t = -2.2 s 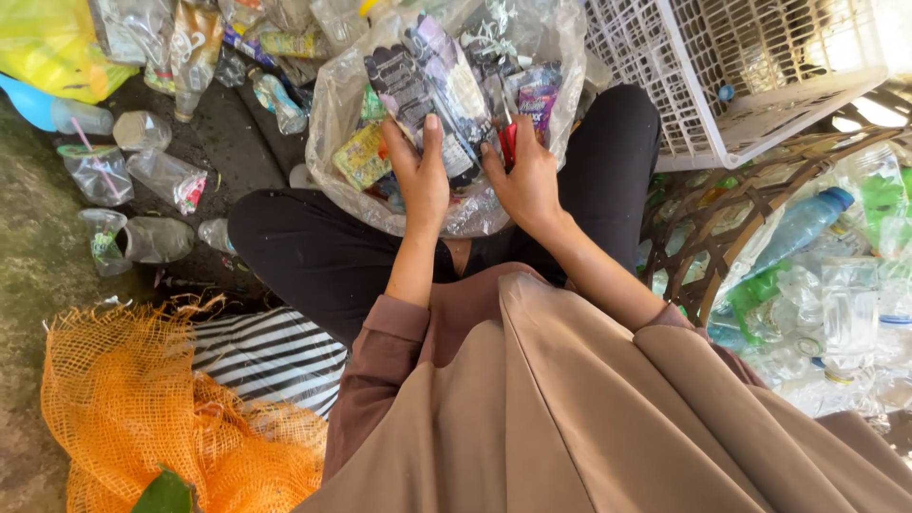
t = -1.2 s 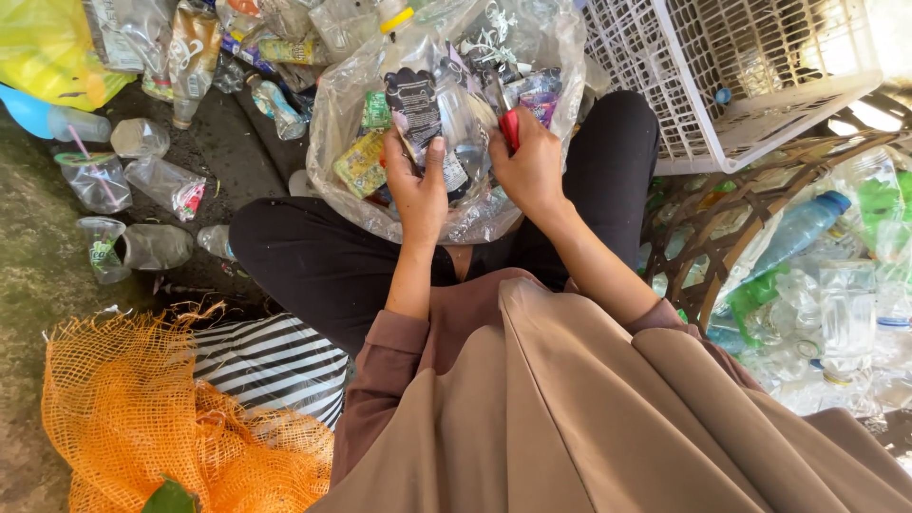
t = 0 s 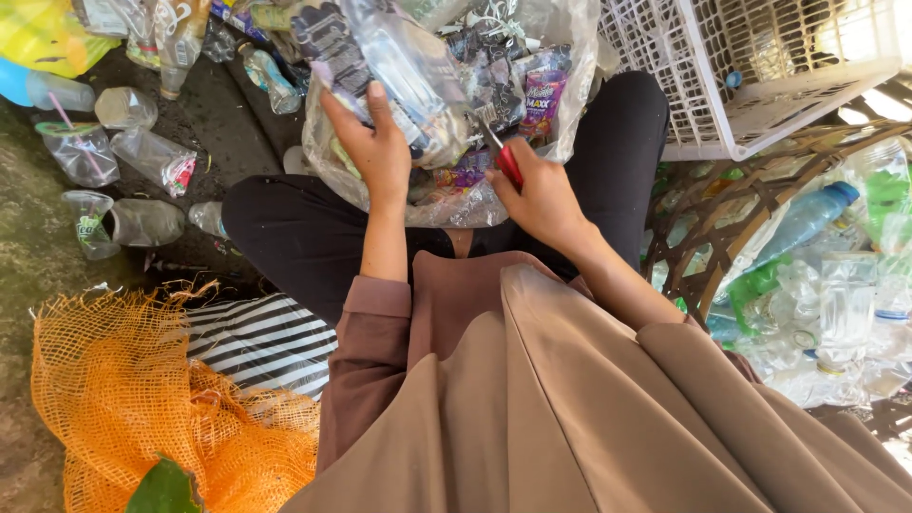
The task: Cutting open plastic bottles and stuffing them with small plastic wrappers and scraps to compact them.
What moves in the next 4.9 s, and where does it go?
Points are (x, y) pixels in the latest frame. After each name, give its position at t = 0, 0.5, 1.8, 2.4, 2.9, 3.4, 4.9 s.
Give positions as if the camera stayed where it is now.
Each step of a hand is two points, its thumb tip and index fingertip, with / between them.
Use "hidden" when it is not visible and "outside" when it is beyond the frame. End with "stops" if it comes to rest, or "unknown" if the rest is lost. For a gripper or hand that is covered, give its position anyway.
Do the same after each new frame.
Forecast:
red utility knife: (506, 162) (534, 146) (911, 267) (797, 106) outside outside (462, 163)
clear bluish bottle with yellow cap: (406, 78) (457, 102) hidden hidden hidden hidden hidden
black and white bottle label: (349, 64) (400, 92) (450, 131) (438, 133) (438, 133) (438, 133) hidden
large clear squarish bottle with yellow neck: outside outside outside outside outside outside (400, 146)
left hand: (373, 86)/(350, 66) (423, 109)/(408, 97) (443, 131)/(409, 120) (305, 130)/(290, 112) (210, 166)/(220, 152) (225, 163)/(235, 153) (431, 155)/(412, 141)
right hand: (489, 177)/(500, 159) (497, 148)/(505, 134) outside (864, 88)/(879, 77) outside outside (457, 172)/(462, 168)

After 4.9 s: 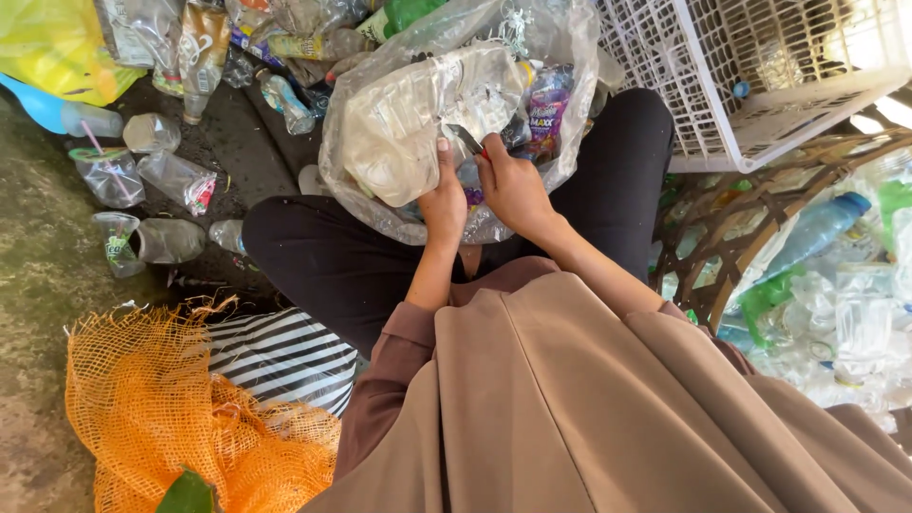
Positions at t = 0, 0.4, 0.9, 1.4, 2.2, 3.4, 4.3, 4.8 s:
red utility knife: (482, 151) (483, 154) (513, 196) (515, 195) (509, 190) (474, 155) (473, 164) (466, 166)
large clear squarish bottle with yellow neck: (428, 117) (416, 125) (414, 124) (414, 126) (416, 133) (425, 126) (413, 119) (413, 118)
left hand: (451, 144)/(432, 133) (436, 149)/(417, 140) (436, 144)/(413, 137) (437, 150)/(412, 144) (441, 153)/(416, 147) (440, 160)/(415, 145) (433, 138)/(410, 134) (435, 135)/(407, 129)
right hand: (477, 160)/(481, 156) (483, 161)/(481, 153) (472, 181)/(451, 141) (466, 180)/(451, 142) (467, 172)/(458, 138) (471, 153)/(471, 157) (467, 167)/(479, 168) (457, 170)/(474, 168)

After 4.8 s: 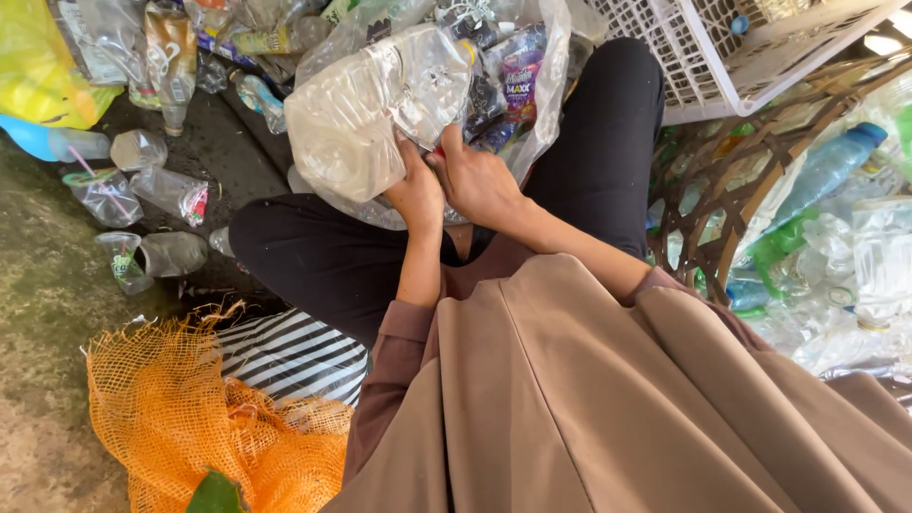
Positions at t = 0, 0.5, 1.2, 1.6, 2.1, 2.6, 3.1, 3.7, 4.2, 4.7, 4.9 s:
red utility knife: (440, 152) (442, 157) (459, 136) (453, 152) (460, 147) (497, 89) (465, 156) (464, 161) (481, 146) (491, 136) (488, 87)
large clear squarish bottle with yellow neck: (379, 110) (377, 117) (379, 117) (369, 119) (363, 118) (433, 127) (414, 96) (427, 109) (446, 134) (447, 135) (442, 150)
left hand: (403, 124)/(376, 122) (401, 129)/(374, 130) (405, 133)/(373, 130) (394, 133)/(366, 133) (390, 131)/(377, 134) (352, 156)/(411, 129) (406, 165)/(389, 110) (420, 168)/(412, 156) (433, 175)/(436, 155) (427, 170)/(411, 136) (414, 179)/(417, 152)
right hand: (432, 158)/(450, 154) (438, 157)/(449, 150) (451, 141)/(468, 136) (448, 157)/(462, 151) (438, 140)/(447, 140) (460, 84)/(474, 31) (449, 157)/(455, 139) (428, 157)/(446, 146) (433, 147)/(449, 138) (435, 138)/(456, 130) (455, 100)/(480, 78)

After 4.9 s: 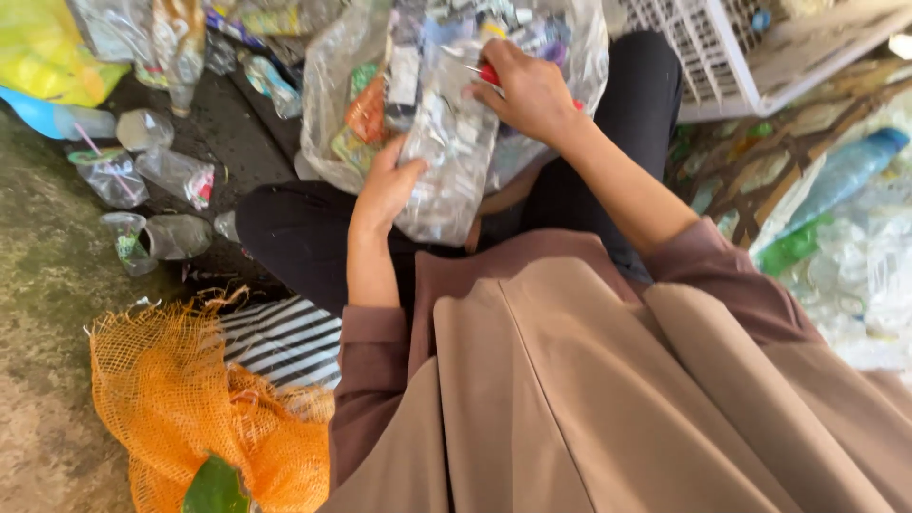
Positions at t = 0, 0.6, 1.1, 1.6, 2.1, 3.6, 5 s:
red utility knife: (499, 77) (483, 104) (506, 115) (499, 112) (481, 97) (460, 133) (482, 128)
large clear squarish bottle with yellow neck: (450, 140) (402, 69) (398, 79) (434, 86) (411, 72) (396, 81) (436, 94)
left hand: (421, 168)/(425, 140) (426, 111)/(404, 97) (397, 127)/(391, 111) (380, 129)/(411, 108) (412, 113)/(429, 126) (397, 119)/(405, 128) (439, 139)/(440, 135)
right hand: (465, 89)/(492, 67) (446, 92)/(465, 109) (451, 113)/(481, 104) (464, 80)/(481, 94) (488, 60)/(466, 94) (453, 128)/(469, 133) (472, 137)/(484, 131)

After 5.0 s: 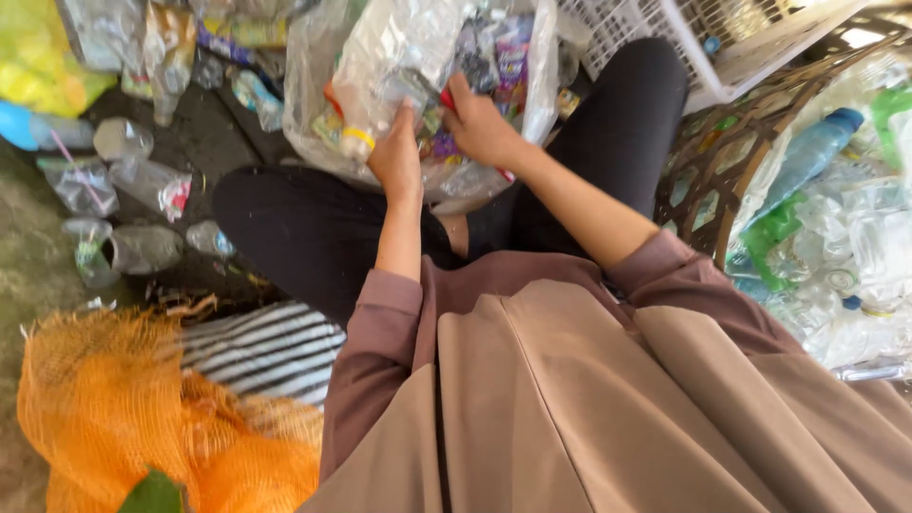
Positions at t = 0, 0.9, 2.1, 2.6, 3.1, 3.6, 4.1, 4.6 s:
red utility knife: (450, 100) (449, 91) (405, 91) (359, 86) (403, 111) (423, 95) (496, 86) (464, 80)
large clear squarish bottle with yellow neck: (402, 60) (398, 55) (353, 45) (299, 58) (350, 57) (354, 56) (376, 56) (413, 63)
left hand: (405, 105)/(408, 106) (382, 102)/(384, 101) (361, 83)/(322, 86) (295, 109)/(265, 122) (350, 98)/(307, 106) (336, 94)/(286, 76) (393, 76)/(344, 45) (410, 95)/(375, 66)
right hand: (441, 110)/(453, 103) (445, 88)/(462, 94) (387, 65)/(397, 73) (354, 93)/(365, 89) (389, 103)/(396, 102) (412, 87)/(429, 93) (453, 86)/(487, 37) (457, 72)/(468, 72)

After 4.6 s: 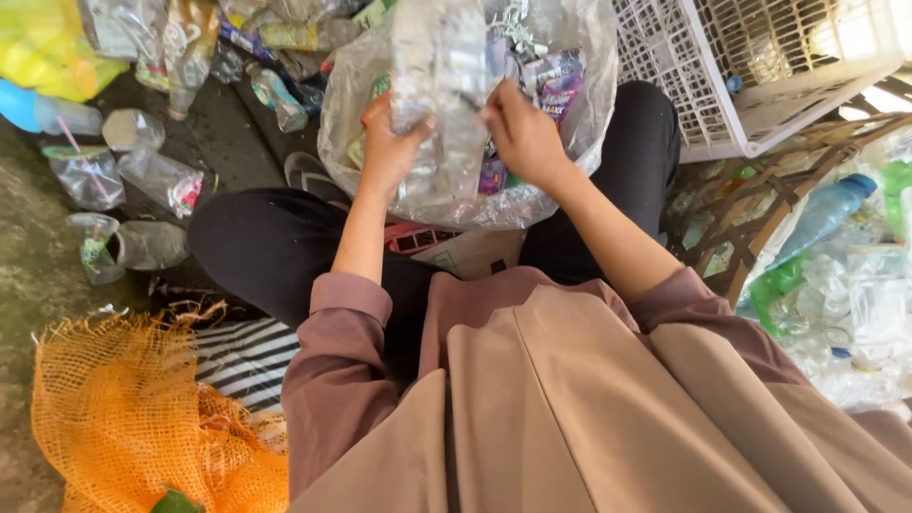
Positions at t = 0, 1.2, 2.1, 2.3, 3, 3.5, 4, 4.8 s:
red utility knife: (492, 117) (464, 96) (468, 99) (453, 111) (546, 86) (506, 94) (544, 130) (567, 111)
large clear squarish bottle with yellow neck: (439, 93) (457, 119) (464, 116) (463, 113) (451, 88) (431, 64) (435, 57) (444, 87)
left hand: (435, 125)/(400, 92) (435, 139)/(439, 87) (436, 142)/(438, 94) (437, 134)/(445, 116) (352, 70)/(403, 47) (429, 77)/(432, 80) (437, 82)/(441, 90) (435, 90)/(432, 75)
right hand: (486, 109)/(497, 109) (466, 92)/(468, 99) (468, 98)/(468, 101) (451, 113)/(454, 107) (508, 67)/(522, 61) (497, 99)/(504, 78) (482, 98)/(483, 51) (500, 99)/(491, 61)

